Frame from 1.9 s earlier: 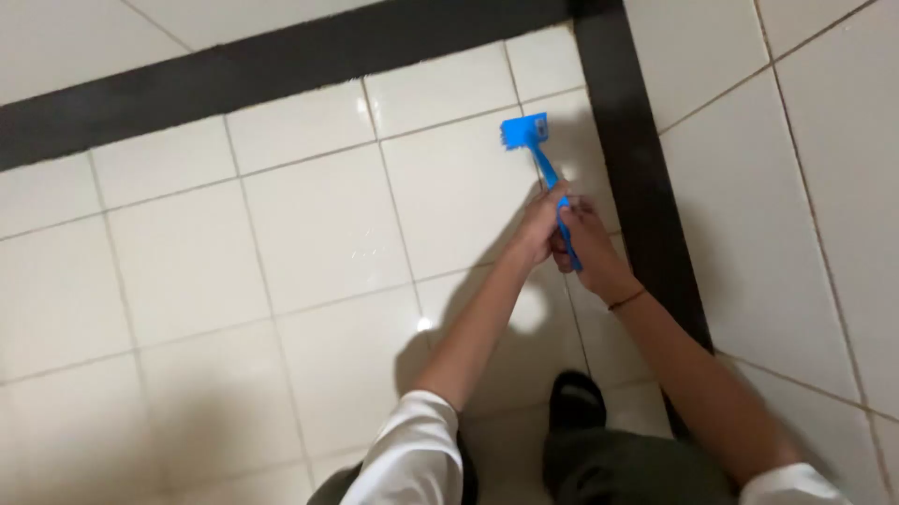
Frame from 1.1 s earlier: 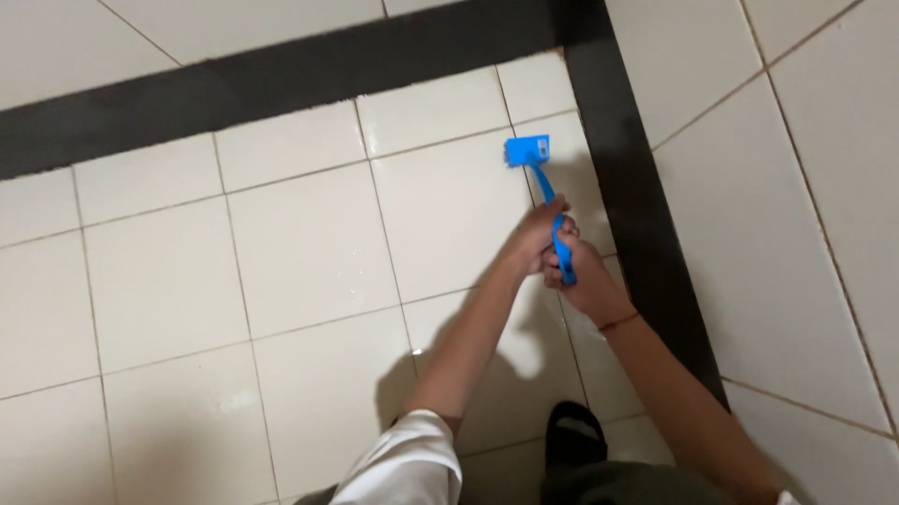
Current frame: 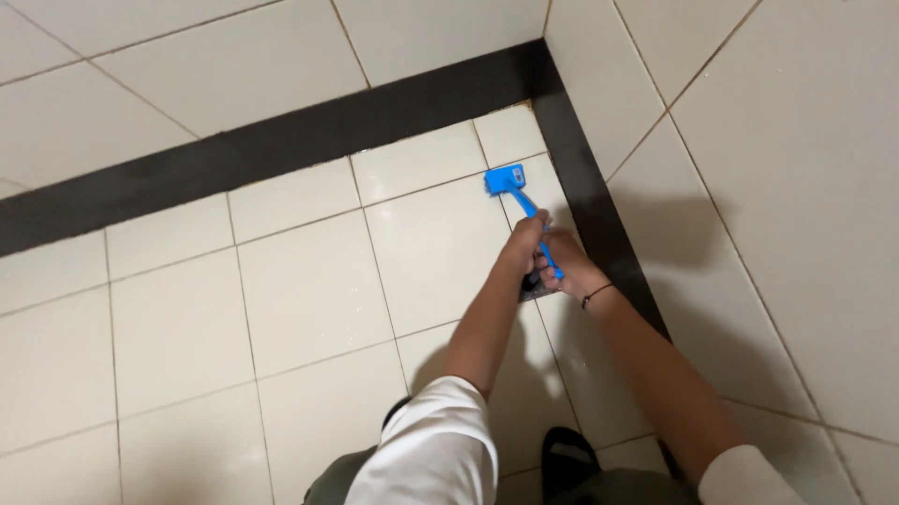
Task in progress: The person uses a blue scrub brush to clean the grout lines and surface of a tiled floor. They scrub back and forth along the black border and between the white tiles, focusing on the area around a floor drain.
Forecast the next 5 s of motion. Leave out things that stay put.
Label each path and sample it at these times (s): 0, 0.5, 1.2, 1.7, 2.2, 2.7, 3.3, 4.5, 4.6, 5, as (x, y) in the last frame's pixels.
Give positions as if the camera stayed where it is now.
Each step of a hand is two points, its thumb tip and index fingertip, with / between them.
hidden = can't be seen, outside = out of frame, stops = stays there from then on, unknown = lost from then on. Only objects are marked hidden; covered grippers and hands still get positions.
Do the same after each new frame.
blue scrub brush: (528, 208) (517, 195) (505, 194) (508, 185) (512, 166) (521, 175) (524, 185) (526, 175) (533, 182) (529, 173)
left hand: (545, 211)/(550, 228) (532, 197)/(544, 208) (520, 198)/(525, 214) (522, 189)/(531, 199) (522, 169)/(534, 181) (529, 178)/(544, 189) (534, 189)/(546, 202) (537, 179)/(546, 189) (545, 188)/(553, 199) (539, 180)/(553, 191)
right hand: (540, 236)/(543, 250) (516, 202)/(507, 222) (515, 207)/(514, 224) (519, 208)/(519, 220) (525, 186)/(525, 194) (532, 196)/(532, 207) (535, 208)/(536, 222) (540, 210)/(538, 225) (547, 219)/(546, 235) (547, 207)/(542, 229)

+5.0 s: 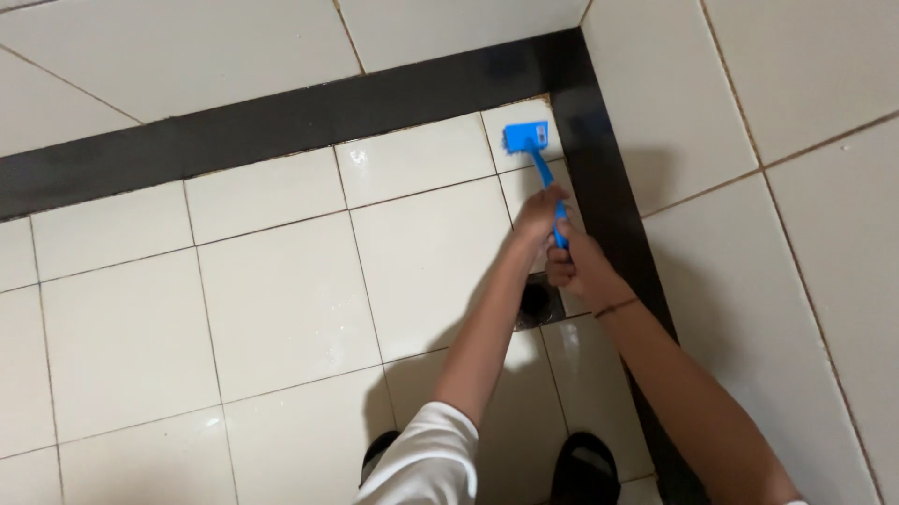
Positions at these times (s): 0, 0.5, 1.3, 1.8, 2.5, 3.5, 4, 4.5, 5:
blue scrub brush: (546, 175) (556, 171) (562, 149) (569, 197) (567, 177) (559, 156) (560, 167) (563, 160) (566, 160)
left hand: (556, 185)/(570, 197) (568, 184)/(578, 199) (573, 151)/(590, 162) (579, 205)/(593, 220) (578, 188)/(590, 200) (561, 141)/(576, 148) (565, 154)/(579, 162) stops
right hand: (563, 218)/(557, 243) (573, 218)/(565, 243) (571, 201)/(580, 167) (574, 265)/(588, 220) (567, 241)/(581, 206) (586, 184)/(575, 178) (590, 202)/(571, 205) (592, 202)/(581, 205) (595, 191)/(587, 186)

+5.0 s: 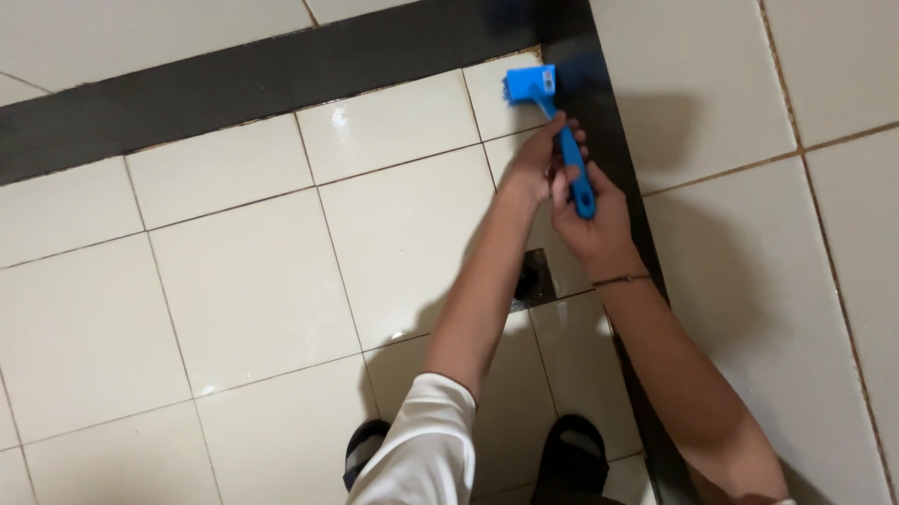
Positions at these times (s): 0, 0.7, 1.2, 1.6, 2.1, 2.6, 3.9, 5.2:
blue scrub brush: (559, 125) (552, 142) (547, 109) (555, 128) (550, 129) (554, 124) (557, 149) (557, 136)
left hand: (561, 113)/(576, 125) (558, 131)/(567, 146) (552, 96)/(561, 112) (563, 117)/(569, 132) (554, 115)/(562, 131) (560, 111)/(569, 128) (564, 138)/(575, 163) (560, 126)/(571, 140)
right hand: (591, 161)/(583, 156) (582, 186)/(568, 180) (579, 155)/(566, 148) (589, 175)/(577, 168) (579, 165)/(568, 166) (588, 165)/(576, 163) (588, 195)/(571, 191) (590, 180)/(574, 178)

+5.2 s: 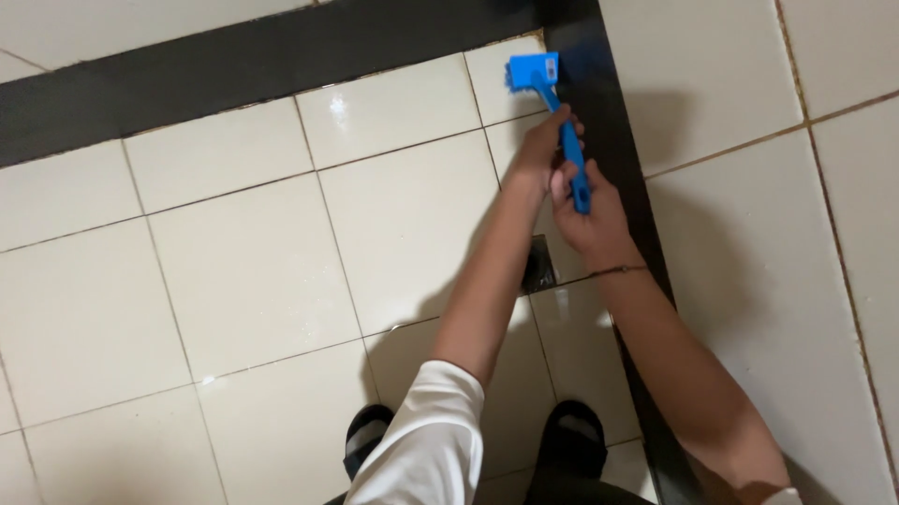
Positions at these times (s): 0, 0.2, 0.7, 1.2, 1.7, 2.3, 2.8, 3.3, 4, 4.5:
blue scrub brush: (560, 116) (552, 98) (563, 125) (557, 114) (558, 123) (551, 124) (553, 136) (552, 145) (549, 154) (538, 141)
left hand: (564, 106)/(574, 120) (557, 86)/(567, 100) (568, 116)/(580, 130) (560, 100)/(571, 114) (564, 111)/(577, 128) (553, 109)/(563, 123) (556, 126)/(567, 139) (553, 134)/(567, 147) (550, 141)/(563, 157) (540, 126)/(552, 143)
right hand: (593, 160)/(577, 157) (583, 141)/(568, 137) (596, 171)/(578, 168) (589, 156)/(573, 152) (593, 168)/(573, 168) (587, 165)/(573, 160) (591, 178)/(572, 178) (591, 185)/(572, 184) (584, 194)/(562, 197) (570, 179)/(552, 184)

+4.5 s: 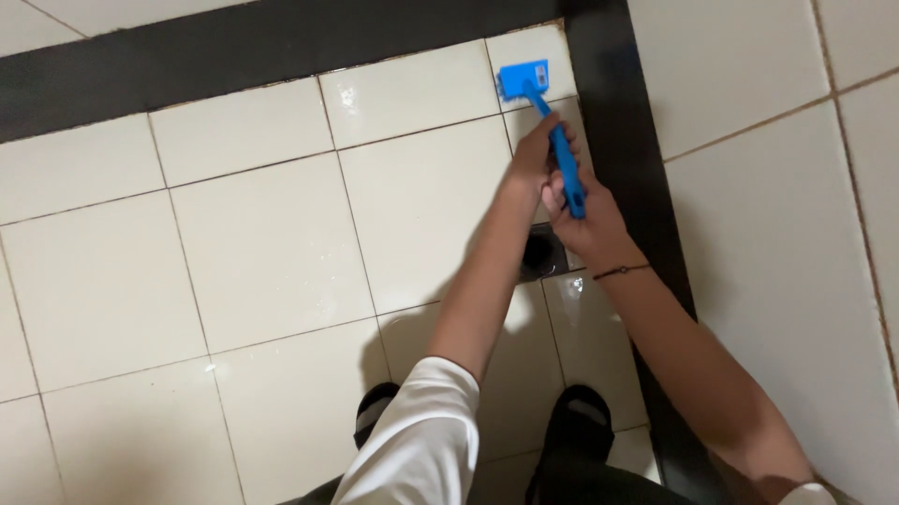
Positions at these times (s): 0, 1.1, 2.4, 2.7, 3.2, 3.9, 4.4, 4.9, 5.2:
blue scrub brush: (553, 125) (549, 126) (540, 110) (540, 102) (560, 149) (551, 122) (559, 147) (545, 109) (558, 148)
left hand: (556, 111)/(567, 127) (551, 113)/(562, 132) (542, 93)/(554, 109) (540, 90)/(552, 105) (560, 136)/(577, 152) (551, 107)/(565, 120) (559, 125)/(564, 135) (543, 91)/(560, 99) (557, 133)/(574, 141)
right hand: (583, 163)/(565, 167) (575, 168)/(559, 172) (564, 146)/(546, 160) (563, 140)/(545, 155) (593, 190)/(564, 196) (578, 157)/(559, 164) (581, 173)/(557, 185) (567, 138)/(538, 154) (588, 185)/(560, 198)

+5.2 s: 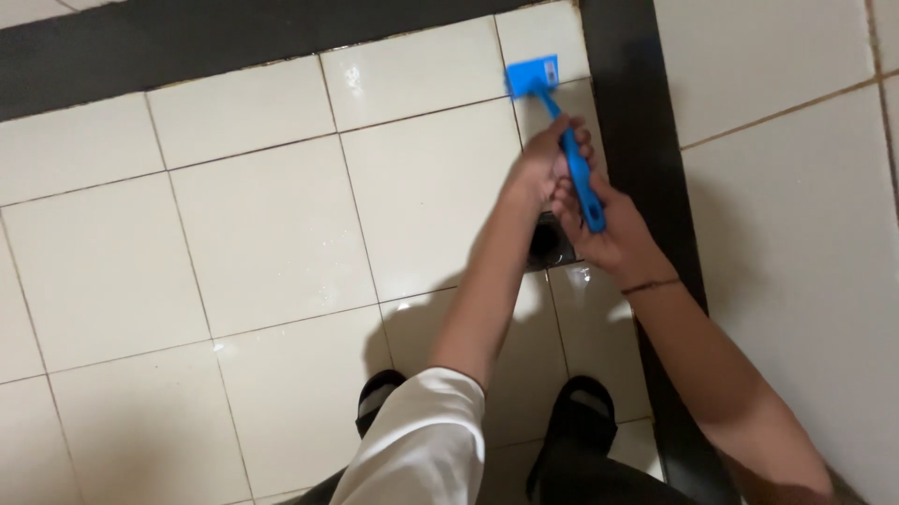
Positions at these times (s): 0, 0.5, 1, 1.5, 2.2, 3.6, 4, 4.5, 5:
blue scrub brush: (565, 129) (562, 128) (570, 150) (569, 195) (562, 212) (562, 201) (549, 165) (562, 236) (546, 155)
left hand: (564, 113)/(583, 122) (559, 109)/(579, 118) (572, 137)/(593, 145) (569, 178)/(584, 189) (562, 201)/(580, 208) (558, 189)/(580, 196) (545, 146)/(568, 152) (560, 225)/(583, 231) (542, 135)/(566, 143)
right hand: (596, 170)/(566, 183) (588, 166)/(558, 177) (604, 193)/(576, 204) (598, 241)/(567, 245) (592, 271)/(562, 271) (591, 254)/(559, 257) (576, 207)/(547, 211) (594, 296)/(564, 297) (573, 197)/(543, 205)

